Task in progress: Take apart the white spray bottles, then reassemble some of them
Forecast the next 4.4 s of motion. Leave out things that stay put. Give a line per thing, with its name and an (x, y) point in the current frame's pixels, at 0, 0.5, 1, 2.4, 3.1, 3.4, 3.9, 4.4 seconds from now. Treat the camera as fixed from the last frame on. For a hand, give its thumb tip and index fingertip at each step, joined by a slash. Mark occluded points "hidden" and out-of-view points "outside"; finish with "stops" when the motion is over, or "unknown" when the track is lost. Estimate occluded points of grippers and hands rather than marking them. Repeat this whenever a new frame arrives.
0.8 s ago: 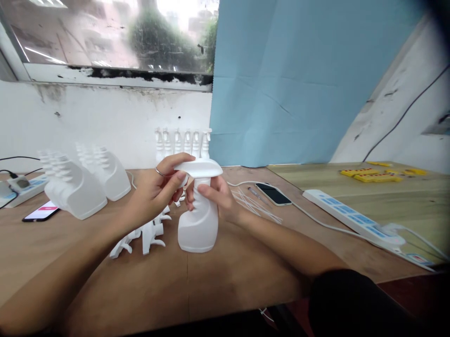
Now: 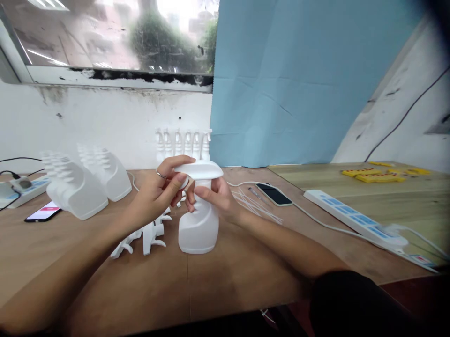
white spray bottle: (199, 215) (198, 214) (197, 213) (203, 213) (160, 150) (148, 154) (150, 155) (153, 153)
left hand: (186, 178)/(193, 164) (182, 180)/(186, 158) (172, 185)/(184, 159) (178, 237)/(175, 234) (152, 167)/(148, 157) (150, 165)/(140, 159) (154, 166)/(145, 163) (157, 169)/(154, 167)
right hand: (199, 188)/(194, 191) (208, 185)/(194, 185) (208, 185)/(193, 187) (196, 199)/(184, 194) (221, 190)/(215, 183) (213, 211)/(207, 202) stops

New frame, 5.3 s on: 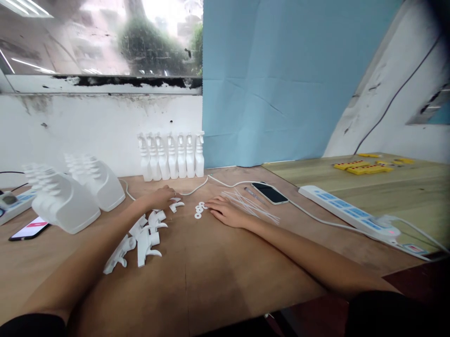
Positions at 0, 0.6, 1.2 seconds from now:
white trigger spray head: (175, 204) (182, 214) (189, 236)
left hand: (176, 202)/(183, 199) (187, 226)/(192, 211) (183, 244)/(192, 231)

